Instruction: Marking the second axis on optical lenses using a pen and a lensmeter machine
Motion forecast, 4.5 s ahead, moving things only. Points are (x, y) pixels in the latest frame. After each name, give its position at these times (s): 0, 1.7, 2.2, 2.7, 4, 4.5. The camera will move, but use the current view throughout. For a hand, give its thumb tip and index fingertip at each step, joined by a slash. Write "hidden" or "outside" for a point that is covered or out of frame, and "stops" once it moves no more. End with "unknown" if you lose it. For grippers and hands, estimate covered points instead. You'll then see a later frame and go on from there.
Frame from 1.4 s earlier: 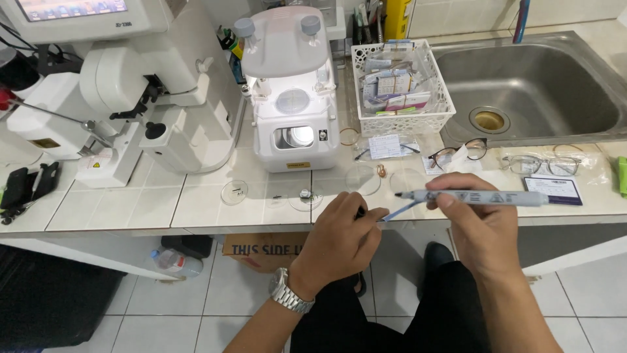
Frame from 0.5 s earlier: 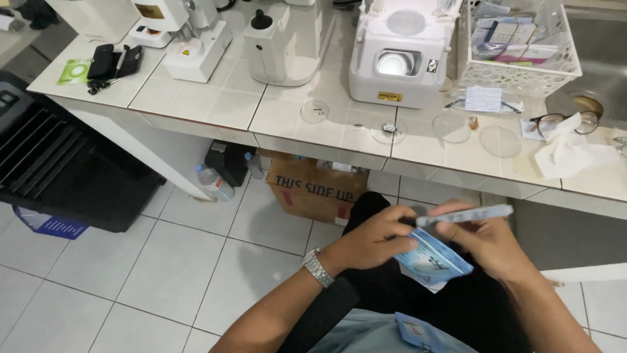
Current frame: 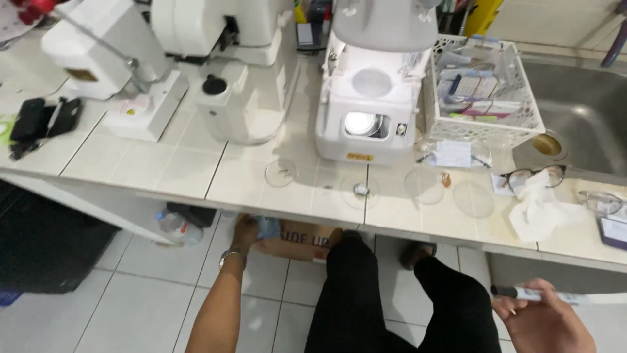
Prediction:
grey marker pen: (537, 295) outside hidden hidden hidden hidden
clear round lens: (424, 185) (424, 185) (424, 185) (424, 185) (219, 94) (227, 98)
right hand: (546, 287)/(531, 285) outside/(467, 7) outside/(474, 5) (447, 143)/(445, 140) (206, 117)/(240, 64) (195, 104)/(235, 60)

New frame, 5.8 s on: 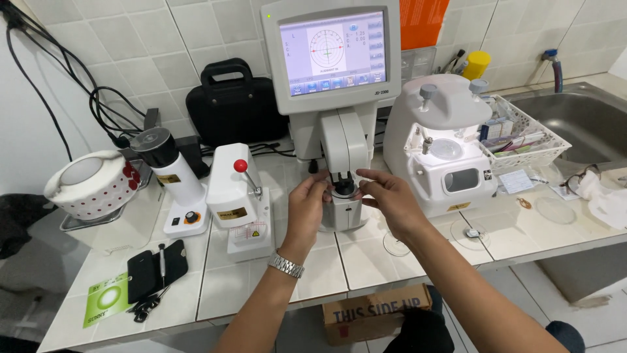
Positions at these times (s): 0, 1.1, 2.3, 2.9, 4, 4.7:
left hand: (324, 183)/(329, 172) (323, 182)/(328, 172) (324, 183)/(328, 173) (322, 178)/(328, 177) (319, 186)/(324, 185) (325, 187)/(338, 192)
right hand: (361, 183)/(357, 171) (362, 181)/(359, 173) (366, 180)/(361, 175) (366, 135)/(362, 132) (360, 149)/(371, 145) (363, 180)/(359, 193)

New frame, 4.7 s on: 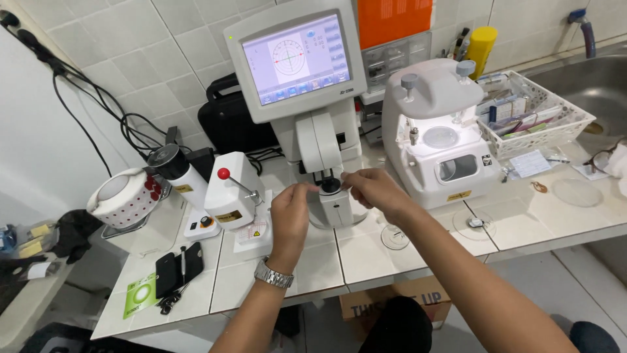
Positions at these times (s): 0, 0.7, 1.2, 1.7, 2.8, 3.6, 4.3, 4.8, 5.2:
clear round lens: (331, 183) (457, 186) (478, 166) (461, 170) (558, 170) outside (568, 111) (561, 119) (558, 121)
white Snowman marker with black cap: hidden hidden hidden hidden (562, 114) (620, 118) outside outside outside
left hand: (305, 186)/(319, 191) (461, 214)/(438, 154) (493, 192)/(468, 145) (471, 190)/(441, 155) (591, 195)/(546, 140) outside/(615, 178) (572, 129)/(567, 69) (561, 138)/(565, 77) (558, 138)/(557, 80)
right hand: (344, 177)/(344, 190) (471, 188)/(488, 208) (511, 149)/(495, 166) (451, 59)/(453, 57) (601, 79)/(589, 81) (608, 143)/(584, 150) (606, 124)/(626, 120) (590, 129)/(606, 130) (579, 132)/(598, 130)

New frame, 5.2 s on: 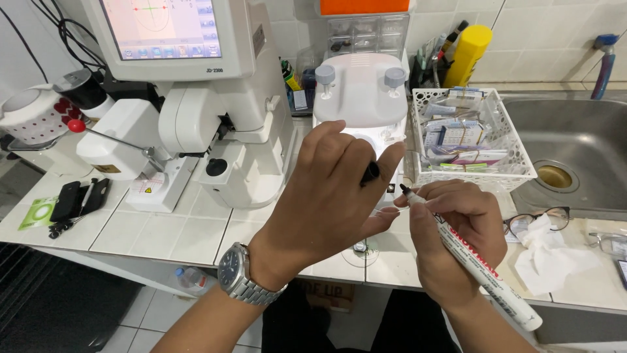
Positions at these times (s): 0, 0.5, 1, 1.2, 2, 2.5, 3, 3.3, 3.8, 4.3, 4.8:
clear round lens: (398, 184) (391, 202) (392, 276) (366, 279) (245, 231) stops
clear round lens: hidden hidden hidden hidden (474, 251) (290, 188) (213, 165) stops
white Snowman marker with black cap: (472, 258) (495, 197) (451, 211) (424, 229) (487, 232) (327, 173) (249, 151) (249, 153) (240, 155) stops
left hand: (406, 199)/(400, 137) (378, 223)/(388, 170) (389, 312)/(384, 244) (370, 309)/(378, 241) (220, 226)/(212, 214) (168, 164)/(181, 152) (177, 167)/(193, 156) (177, 168)/(193, 156) (192, 161)/(202, 152) stops
right hand: (417, 203)/(434, 209) (438, 188)/(441, 177) (398, 230)/(393, 217) (402, 237)/(389, 231) (465, 252)/(493, 231) (303, 187)/(307, 173) (225, 157)/(235, 151) (227, 156)/(236, 154) (218, 164)/(235, 156) stops

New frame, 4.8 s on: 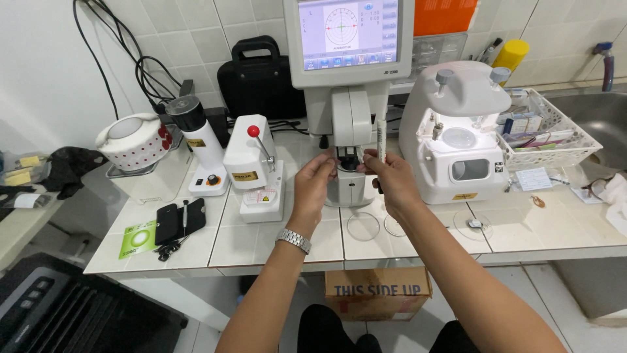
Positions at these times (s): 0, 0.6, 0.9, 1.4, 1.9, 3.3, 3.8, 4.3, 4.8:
clear round lens: (350, 162) (350, 162) (349, 162) (349, 159) (350, 161) (348, 161) (350, 163) (361, 165) (453, 213)
white Snowman marker with black cap: (381, 154) (383, 154) (384, 155) (389, 108) (390, 107) (389, 112) (391, 124) (394, 162) (496, 216)
left hand: (333, 161)/(332, 150) (333, 161)/(332, 150) (331, 160)/(326, 152) (328, 160)/(330, 156) (327, 161)/(330, 157) (323, 160)/(331, 157) (327, 167)/(340, 171) (340, 163)/(348, 156) (452, 236)/(453, 189)
right hand: (364, 158)/(365, 155) (366, 158)/(365, 157) (369, 157)/(366, 157) (373, 113)/(375, 112) (372, 117)/(372, 113) (370, 119)/(373, 118) (374, 128)/(380, 139) (376, 161)/(372, 167) (472, 220)/(466, 224)

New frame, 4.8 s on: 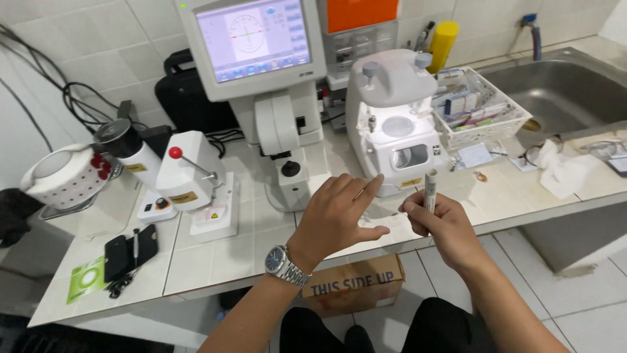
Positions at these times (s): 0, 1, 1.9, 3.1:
clear round lens: (388, 203) (436, 267) (437, 197) (478, 206)
white Snowman marker with black cap: (430, 199) (469, 218) (600, 271) (548, 291)
left hand: (387, 226)/(381, 181) (430, 301)/(430, 252) (437, 221)/(410, 167) (480, 223)/(462, 174)
right hand: (409, 206)/(405, 210) (439, 221)/(431, 221) (526, 238)/(550, 228) (490, 229)/(506, 233)

